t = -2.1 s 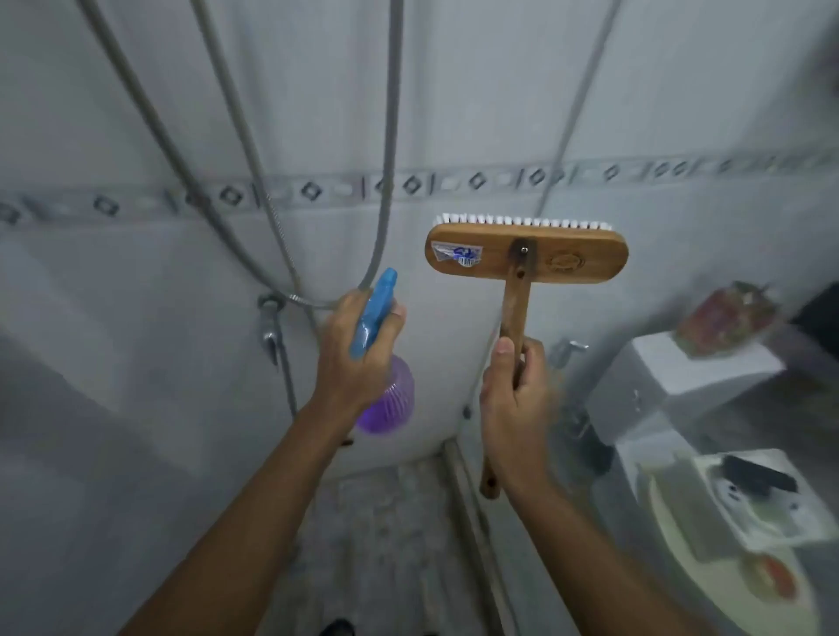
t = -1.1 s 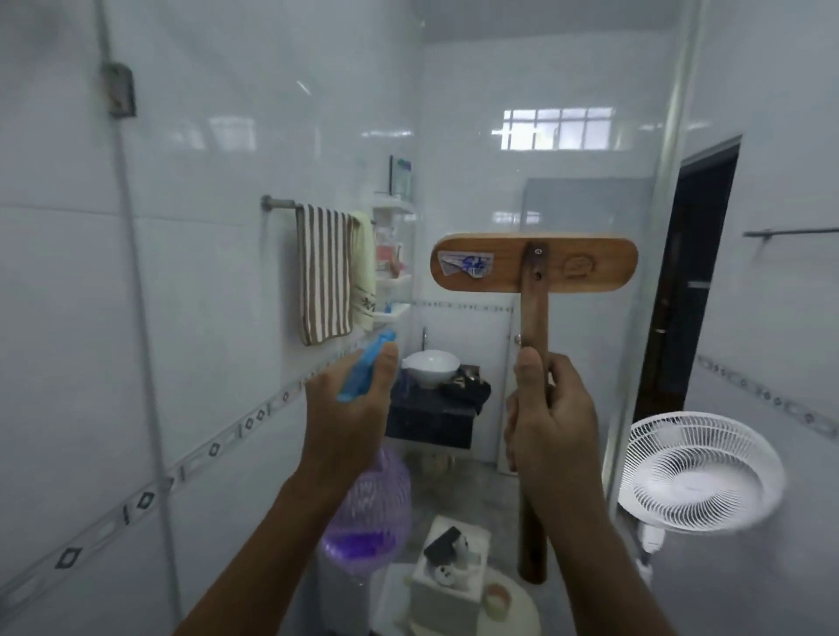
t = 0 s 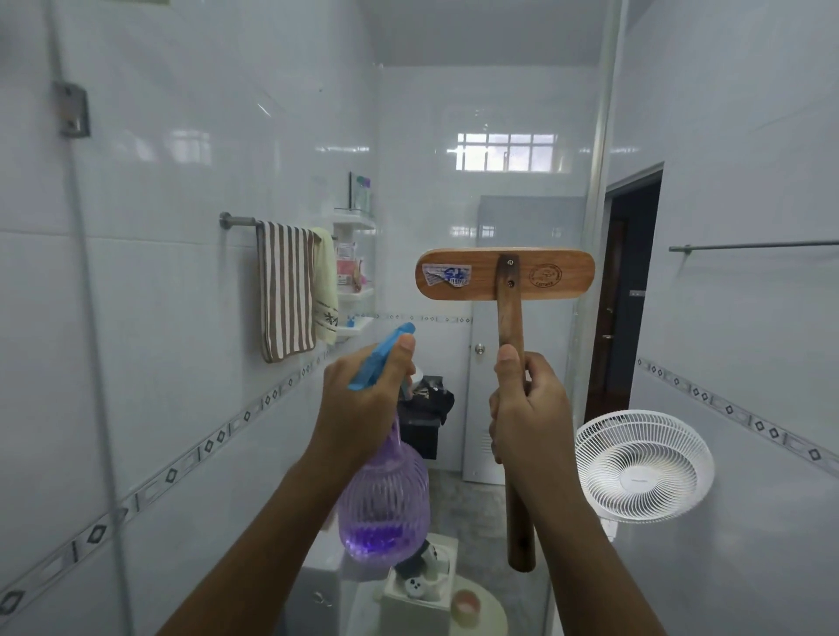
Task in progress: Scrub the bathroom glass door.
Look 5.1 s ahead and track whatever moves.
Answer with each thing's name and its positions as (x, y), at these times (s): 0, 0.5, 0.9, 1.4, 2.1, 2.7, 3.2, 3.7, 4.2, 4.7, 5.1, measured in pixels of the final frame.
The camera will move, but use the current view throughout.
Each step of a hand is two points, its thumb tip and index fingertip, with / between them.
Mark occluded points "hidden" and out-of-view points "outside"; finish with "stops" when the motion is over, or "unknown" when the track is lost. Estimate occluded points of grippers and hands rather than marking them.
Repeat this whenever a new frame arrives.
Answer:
wooden scrub brush: (510, 317) (502, 302) (480, 387) (500, 302) (492, 316) (474, 238) (466, 252) (443, 253) (361, 368) (351, 273) (386, 290)
purple spray bottle with blue nozzle: (384, 479) (371, 466) (365, 486) (351, 482) (328, 472) (285, 447) (287, 427) (256, 436) (219, 460) (223, 455) (250, 469)
left hand: (405, 344)/(411, 369) (397, 334)/(388, 349) (383, 344)/(374, 363) (363, 337)/(357, 353) (342, 319)/(339, 333) (309, 294)/(308, 310) (314, 274)/(307, 293) (300, 281)/(290, 295) (244, 293)/(245, 316) (249, 287)/(248, 314) (278, 299)/(271, 335)
right hand: (505, 347)/(492, 368) (499, 332)/(485, 352) (474, 418)/(466, 431) (490, 327)/(480, 346) (485, 341)/(475, 362) (471, 258)/(464, 280) (461, 269)/(457, 288) (436, 270)/(434, 297) (354, 392)/(355, 409) (343, 297)/(344, 316) (380, 311)/(369, 331)

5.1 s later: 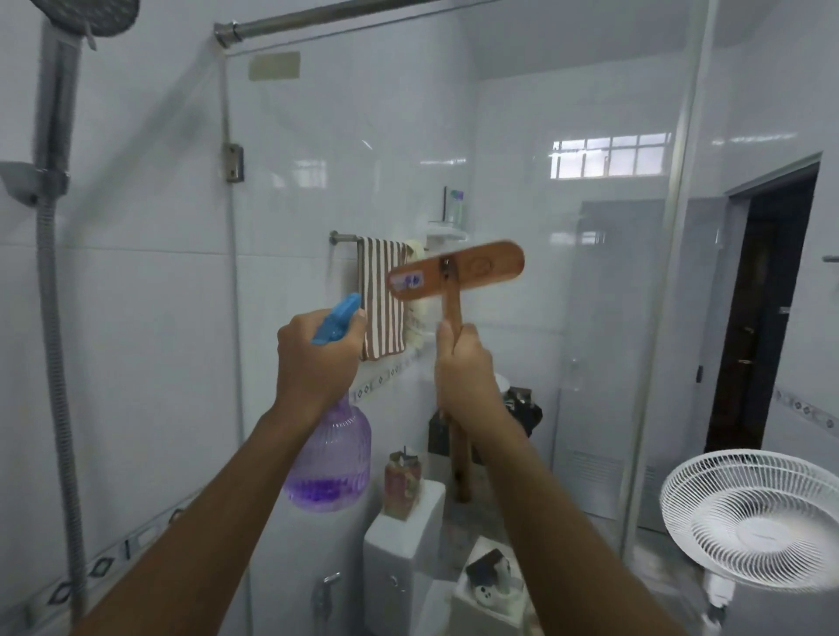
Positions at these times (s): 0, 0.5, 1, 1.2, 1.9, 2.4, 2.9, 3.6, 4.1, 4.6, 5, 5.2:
wooden scrub brush: (451, 302) (482, 374) (453, 295) (435, 275) (387, 246) (350, 357) (347, 299) (331, 353) (325, 229) (321, 234) (311, 237) (300, 236)
purple spray bottle with blue nozzle: (332, 439) (349, 455) (293, 422) (273, 417) (248, 395) (240, 408) (233, 404) (208, 407) (202, 392) (202, 392) (199, 399) (191, 401)
left hand: (360, 307)/(354, 336) (376, 322)/(368, 351) (321, 299)/(309, 332) (312, 297)/(295, 332) (288, 284)/(280, 307) (268, 296)/(261, 320) (255, 293)/(250, 317) (233, 292)/(229, 318) (230, 287)/(226, 308) (241, 287)/(231, 306) (235, 290)/(229, 308) (224, 294)/(218, 314)
right hand: (444, 320)/(435, 337) (475, 396)/(466, 415) (449, 308)/(442, 332) (429, 290)/(424, 313) (379, 258)/(374, 280) (336, 376)/(334, 388) (335, 316)/(338, 331) (314, 377)/(316, 390) (315, 239)/(325, 259) (311, 246)/(319, 267) (304, 249)/(313, 271) (295, 247)/(306, 267)

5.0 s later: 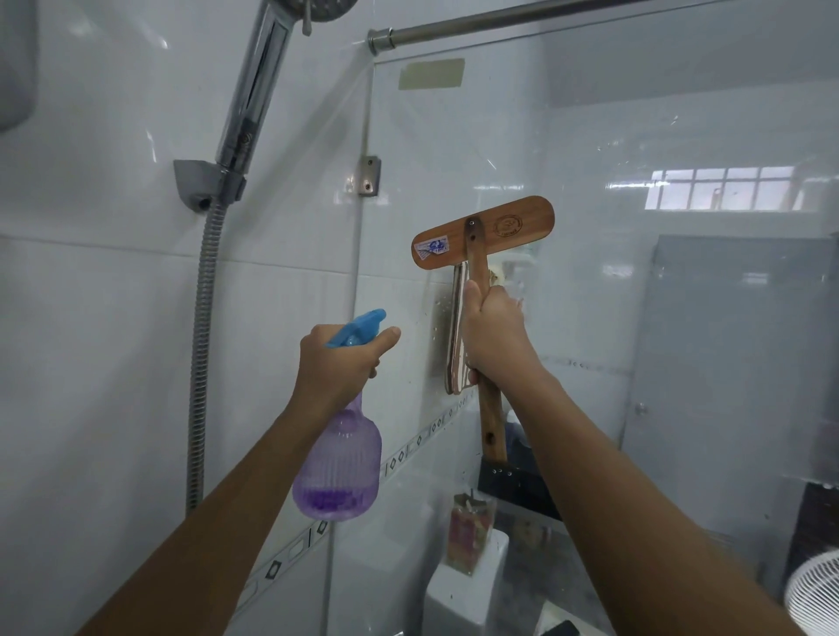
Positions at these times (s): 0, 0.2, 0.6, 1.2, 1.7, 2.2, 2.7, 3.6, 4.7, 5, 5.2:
wooden scrub brush: (477, 265) (464, 263) (420, 427) (435, 469) (484, 421) (484, 425) (479, 420) (436, 527) (532, 532) (600, 501) (667, 463)
purple spray bottle with blue nozzle: (341, 449) (334, 451) (299, 515) (308, 560) (336, 613) (338, 618) (344, 614) (329, 618) (395, 626) outside outside
left hand: (389, 321)/(373, 340) (378, 325)/(363, 346) (342, 379)/(328, 401) (352, 420)/(341, 439) (384, 476)/(372, 495) (409, 486)/(393, 489) (406, 486)/(384, 500) (377, 472)/(365, 489) (439, 489)/(430, 504) (502, 509)/(496, 532) (552, 528)/(537, 557)
right hand: (472, 279)/(469, 303) (462, 275)/(460, 298) (408, 450)/(400, 464) (427, 493)/(420, 506) (475, 445)/(465, 457) (482, 446)/(473, 456) (474, 438)/(466, 451) (425, 557)/(419, 564) (525, 564)/(505, 574) (596, 528)/(572, 549) (670, 488)/(649, 523)

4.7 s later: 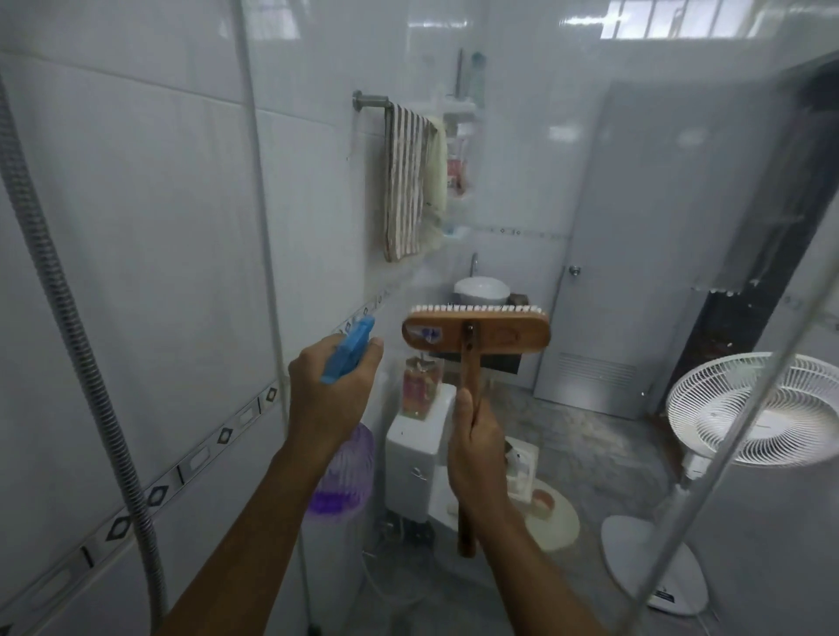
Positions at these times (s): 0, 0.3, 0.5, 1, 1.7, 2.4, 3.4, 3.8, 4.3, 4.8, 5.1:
wooden scrub brush: (471, 367) (534, 330) (598, 286) (631, 284) (585, 283) (496, 399) (566, 317) (699, 339) (816, 252) (793, 271) (695, 431)
purple spray bottle with blue nozzle: (343, 458) (406, 468) (450, 485) (473, 472) (437, 461) (420, 464) (467, 468) (573, 474) (654, 465) (666, 477) (657, 493)
left hand: (377, 337)/(370, 353) (441, 348)/(435, 368) (488, 358)/(475, 384) (521, 359)/(502, 368) (488, 349)/(466, 360) (454, 345)/(437, 360) (503, 353)/(486, 367) (613, 364)/(595, 373) (704, 353)/(698, 366) (709, 356)/(665, 376) (686, 366)/(652, 377)
right hand: (464, 393)/(447, 406) (529, 354)/(507, 375) (599, 307)/(576, 342) (632, 306)/(602, 339) (586, 301)/(558, 335) (491, 422)/(476, 432) (558, 343)/(535, 355) (694, 365)/(664, 386) (817, 273)/(777, 313) (798, 296)/(755, 325) (701, 460)/(665, 471)

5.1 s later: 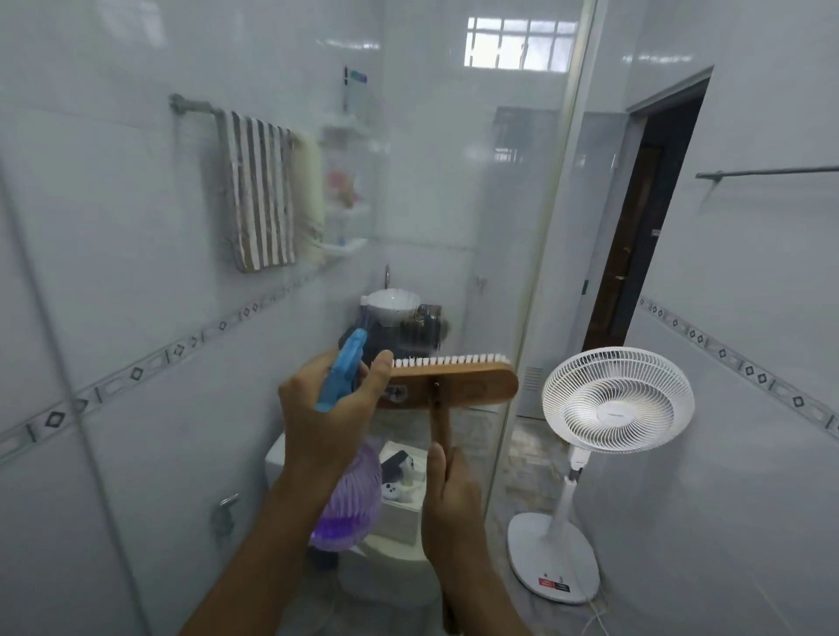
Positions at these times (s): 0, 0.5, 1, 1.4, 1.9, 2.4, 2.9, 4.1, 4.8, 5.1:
wooden scrub brush: (439, 420) (447, 334) (442, 305) (441, 357) (457, 155) (351, 367) (272, 218) outside outside outside
purple spray bottle with blue nozzle: (349, 483) (356, 472) (356, 458) (341, 443) (305, 369) (242, 430) (86, 453) outside outside outside
left hand: (384, 356)/(367, 369) (388, 332)/(375, 355) (396, 312)/(382, 328) (384, 296)/(371, 321) (357, 208)/(334, 243) (298, 263)/(272, 301) (156, 260)/(131, 301) outside outside outside
right hand: (435, 447)/(416, 462) (437, 364)/(420, 375) (433, 327)/(416, 344) (432, 381)/(410, 397) (455, 174)/(434, 217) (349, 383)/(334, 411) (268, 235)/(266, 274) outside outside outside

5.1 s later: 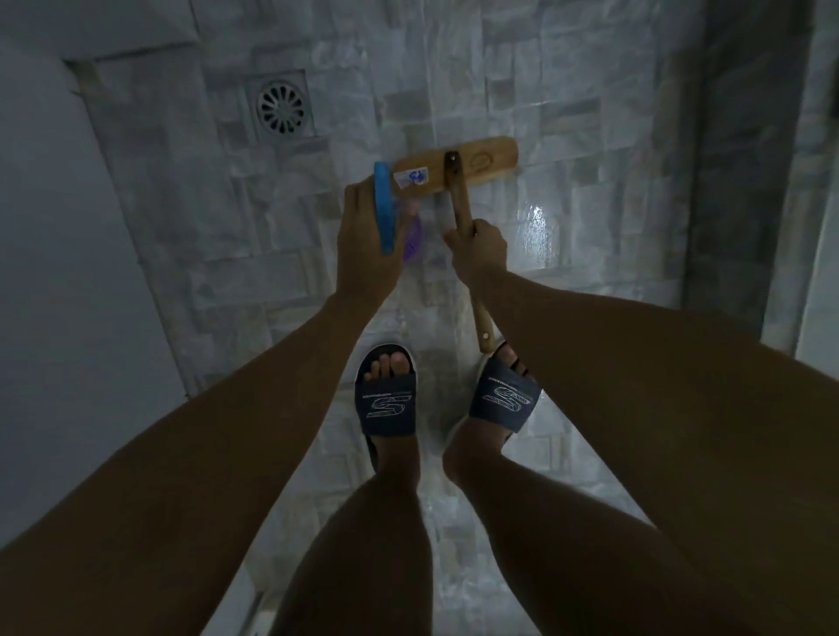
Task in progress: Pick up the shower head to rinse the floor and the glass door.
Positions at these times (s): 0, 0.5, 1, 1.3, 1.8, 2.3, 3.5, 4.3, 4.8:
wooden scrub brush: (459, 197) (495, 222) stops
purple spray bottle with blue nozzle: (399, 228) (362, 371) stops
left hand: (411, 203)/(390, 187) (405, 253)/(342, 181) unknown
right hand: (447, 231)/(454, 238) (465, 215)/(480, 193) unknown

